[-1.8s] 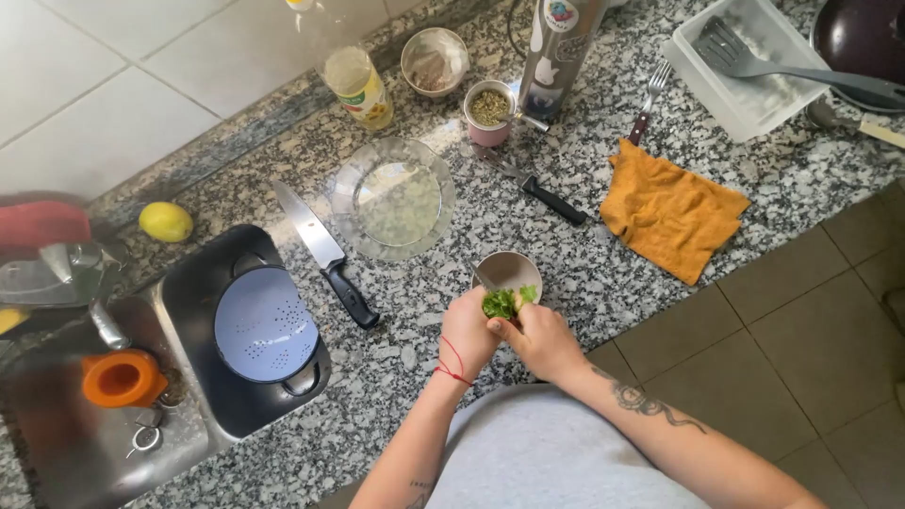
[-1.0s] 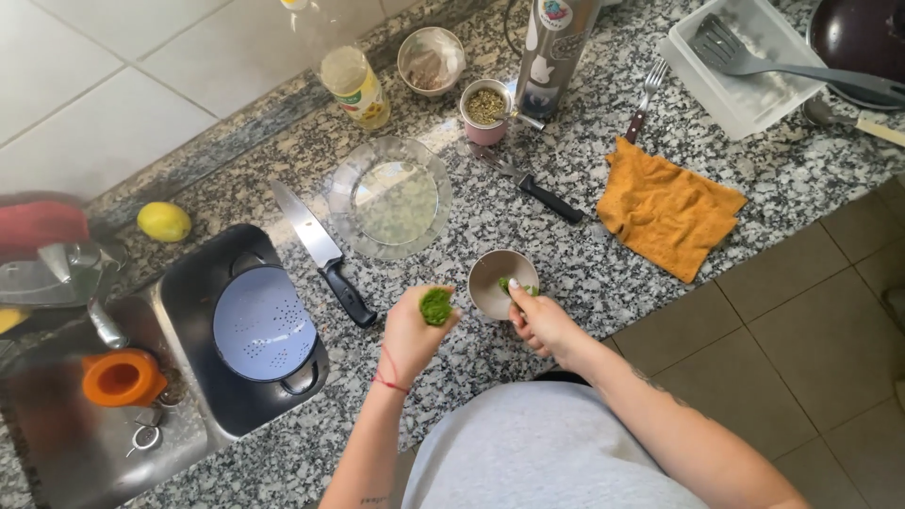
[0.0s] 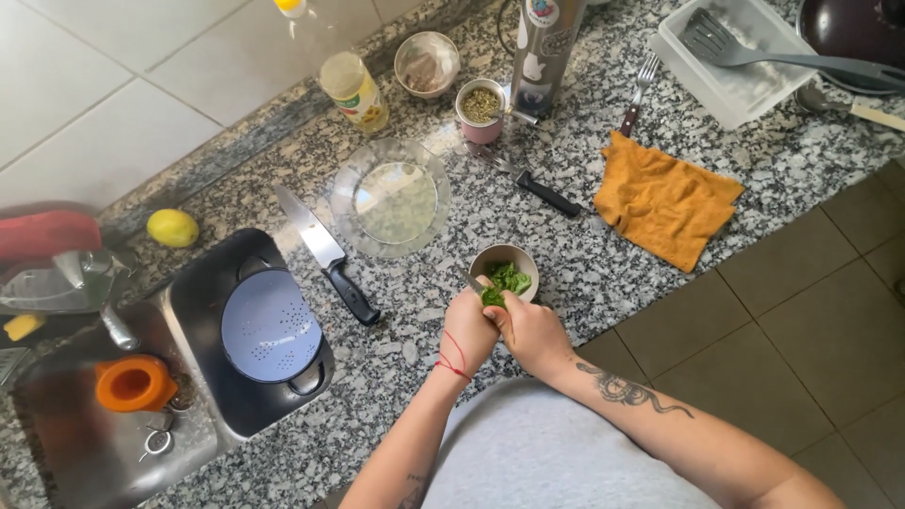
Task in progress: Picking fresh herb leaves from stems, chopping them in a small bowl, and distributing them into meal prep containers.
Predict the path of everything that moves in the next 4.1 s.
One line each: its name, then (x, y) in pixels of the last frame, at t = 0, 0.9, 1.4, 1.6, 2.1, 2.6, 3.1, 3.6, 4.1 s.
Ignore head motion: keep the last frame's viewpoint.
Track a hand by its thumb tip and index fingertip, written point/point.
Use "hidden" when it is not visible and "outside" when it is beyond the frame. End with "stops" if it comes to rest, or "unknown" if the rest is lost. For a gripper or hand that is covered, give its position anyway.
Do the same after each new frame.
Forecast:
small cream-handled knife: (481, 288) (477, 291) (477, 289) (471, 284) (506, 293) (482, 292) (475, 287) (488, 305) (482, 294)
bunch of green leaves: (492, 296) (464, 309) (485, 299) (488, 294) (453, 302) (472, 311) (484, 299) (472, 300) (462, 313)
left hand: (494, 306)/(494, 301) (494, 316)/(474, 320) (499, 310)/(487, 322) (501, 305)/(490, 305) (473, 322)/(467, 292) (495, 319)/(480, 317) (499, 313)/(491, 314) (489, 316)/(477, 288) (485, 314)/(463, 320)
right hand: (490, 308)/(502, 302) (458, 322)/(496, 315) (479, 312)/(498, 315) (490, 304)/(497, 308) (500, 271)/(515, 311) (458, 331)/(496, 318) (480, 312)/(500, 315) (492, 281)/(503, 327) (462, 319)/(498, 322)

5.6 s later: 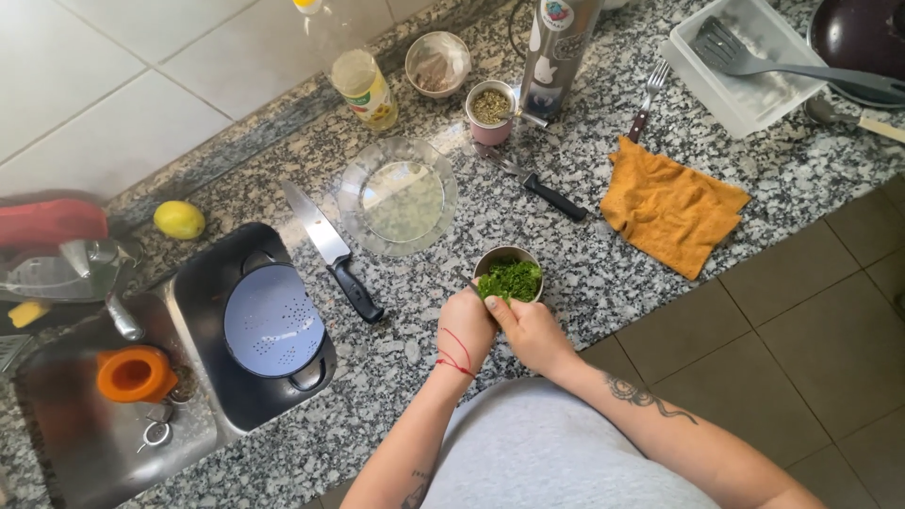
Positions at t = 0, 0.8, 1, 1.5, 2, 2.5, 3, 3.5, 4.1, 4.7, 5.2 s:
small cream-handled knife: (477, 287) (477, 290) (471, 292) (499, 308) (487, 297) (479, 288) (477, 281) (495, 296) (488, 283) stops
bunch of green leaves: (492, 288) (480, 314) (487, 309) (489, 301) (473, 318) (492, 303) (494, 288) (485, 301) (490, 294) (496, 287) (486, 290)
left hand: (492, 306)/(489, 300) (497, 318)/(485, 330) (494, 314)/(491, 317) (492, 307)/(484, 311) (491, 324)/(478, 328) (503, 323)/(496, 315) (498, 313)/(486, 276) (491, 314)/(483, 309) (487, 309)/(488, 318) (490, 305)/(486, 313) (472, 300)/(491, 299)
right hand: (488, 293)/(515, 333) (470, 329)/(503, 319) (480, 322)/(504, 312) (505, 280)/(510, 324) (470, 339)/(503, 321) (481, 324)/(503, 306) (485, 291)/(501, 332) (478, 310)/(508, 325) (494, 296)/(513, 312) (497, 289)/(501, 319) (499, 275)/(499, 316)

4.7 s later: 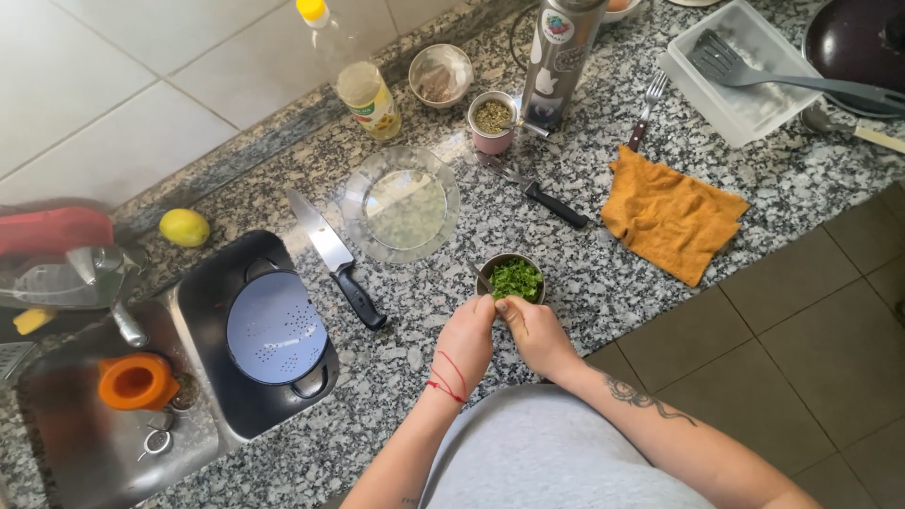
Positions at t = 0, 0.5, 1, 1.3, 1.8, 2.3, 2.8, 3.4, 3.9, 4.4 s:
small cream-handled knife: (486, 286) (492, 286) (487, 288) (482, 296) (485, 290) (491, 284) (503, 306) (502, 306) (495, 288) (498, 297)
left hand: (492, 312)/(488, 320) (474, 307)/(493, 306) (486, 300)/(495, 308) (481, 303)/(490, 310) (478, 307)/(483, 300) (496, 308)/(495, 298) (489, 307)/(490, 305) (493, 306)/(495, 307) stops
right hand: (499, 296)/(503, 326) (501, 283)/(501, 323) (499, 293)/(495, 311) (500, 310)/(505, 316) (491, 319)/(521, 301) (504, 291)/(502, 324) (505, 289)/(513, 329) (507, 288)/(515, 330) (498, 293)/(510, 331) (508, 289)/(509, 331)

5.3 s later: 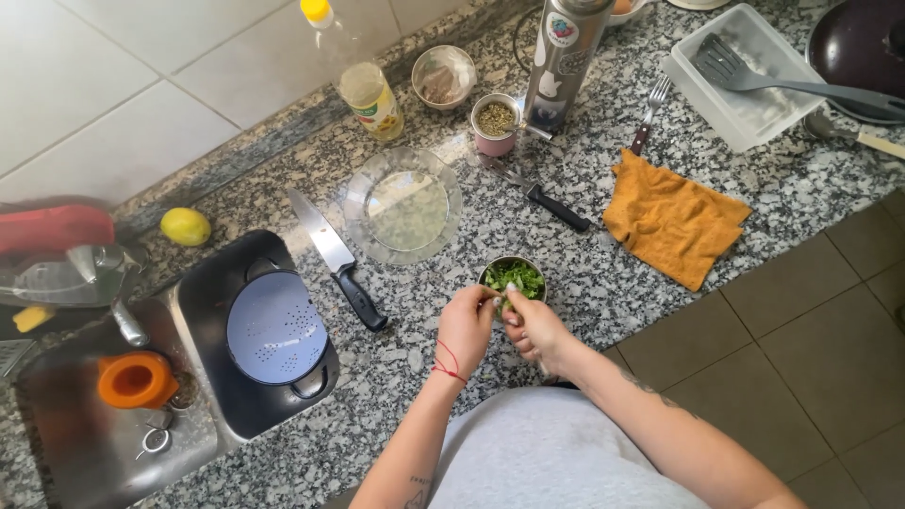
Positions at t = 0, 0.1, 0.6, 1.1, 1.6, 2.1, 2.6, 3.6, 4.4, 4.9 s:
small beige bowl: (512, 287) (512, 287) (512, 287) (512, 287) (516, 290) (518, 292) (514, 293) outside outside outside
small cream-handled knife: (520, 329) (527, 334) (520, 328) (555, 341) (547, 283) (577, 262) (611, 276) (611, 276) hidden hidden
bunch of green leaves: (505, 291) (513, 286) (513, 286) (513, 286) (524, 292) (525, 293) (516, 291) outside outside outside
left hand: (493, 299)/(497, 299) (490, 298)/(498, 296) (512, 306)/(497, 287) (486, 271)/(485, 264) (508, 295)/(504, 290) (498, 285)/(509, 269) (520, 311)/(514, 301) outside outside outside
right hand: (510, 284)/(515, 321) (528, 269)/(515, 318) (554, 266)/(500, 325) (567, 278)/(531, 350) (569, 292)/(567, 292) (594, 272)/(593, 263) (538, 296)/(529, 275) outside outside outside

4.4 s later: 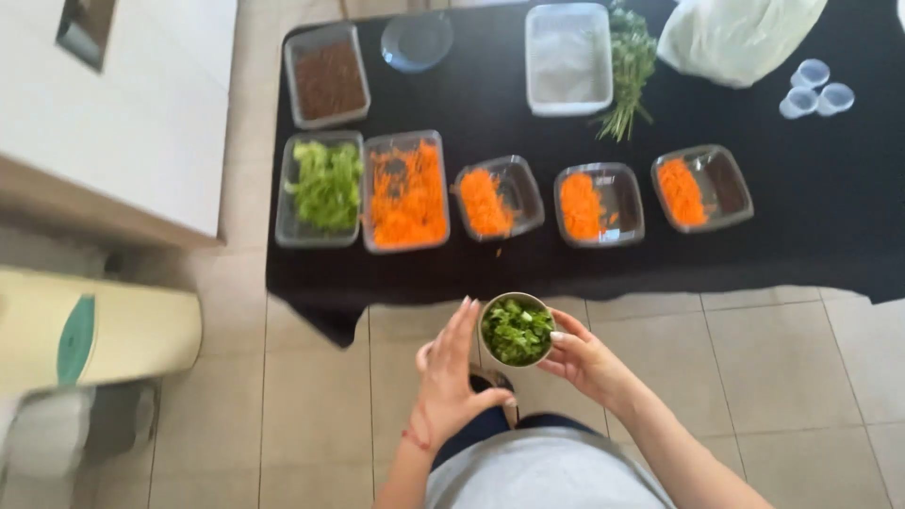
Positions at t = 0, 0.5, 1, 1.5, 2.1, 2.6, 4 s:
small beige bowl: (516, 329) (532, 161) (529, 151) (541, 137) (554, 144) (561, 145) (567, 151)
bunch of green leaves: (516, 331) (528, 167) (503, 165) (511, 180) (515, 184) (507, 193) (507, 193)
left hand: (519, 399)/(475, 308) (454, 273)/(437, 217) (470, 251)/(458, 212) (502, 199)/(515, 189) (500, 176)/(511, 154) (512, 217)/(510, 213) (506, 158)/(508, 149)
right hand: (554, 339)/(546, 313) (544, 173)/(553, 151) (526, 166)/(530, 141) (544, 154)/(556, 124) (560, 159)/(577, 134) (568, 158)/(586, 136) (579, 158)/(594, 143)

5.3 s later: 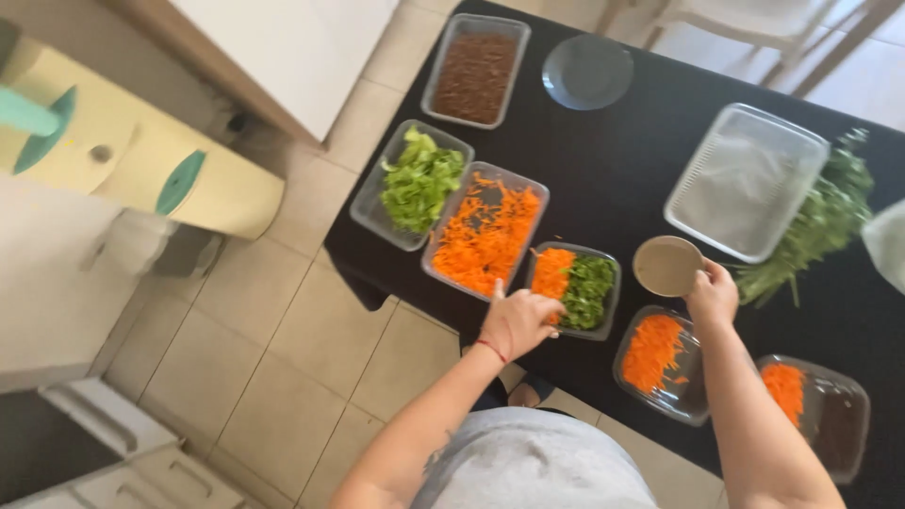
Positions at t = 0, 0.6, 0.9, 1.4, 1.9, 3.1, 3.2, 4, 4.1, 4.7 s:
handful of lettuce leaves: (420, 181) (420, 181) (420, 176) (380, 162) (382, 155) (403, 180) (387, 165) (377, 159) (376, 154) (368, 153)
left hand: (555, 333)/(562, 311) (398, 166)/(394, 162) (400, 180)/(399, 173) (356, 162)/(363, 160) (383, 177)/(392, 137) (383, 163)/(391, 158) (376, 155)/(386, 149) (369, 136)/(381, 135) (366, 133)/(377, 135) (368, 162)/(377, 136)
right hand: (698, 271)/(701, 256) (564, 231)/(562, 214) (439, 178)/(442, 164) (387, 144)/(406, 144) (380, 143)/(395, 138) (409, 169)/(422, 161) (394, 169)/(408, 156) (380, 142)/(403, 129) (377, 141)/(400, 126) (375, 148)/(371, 132)

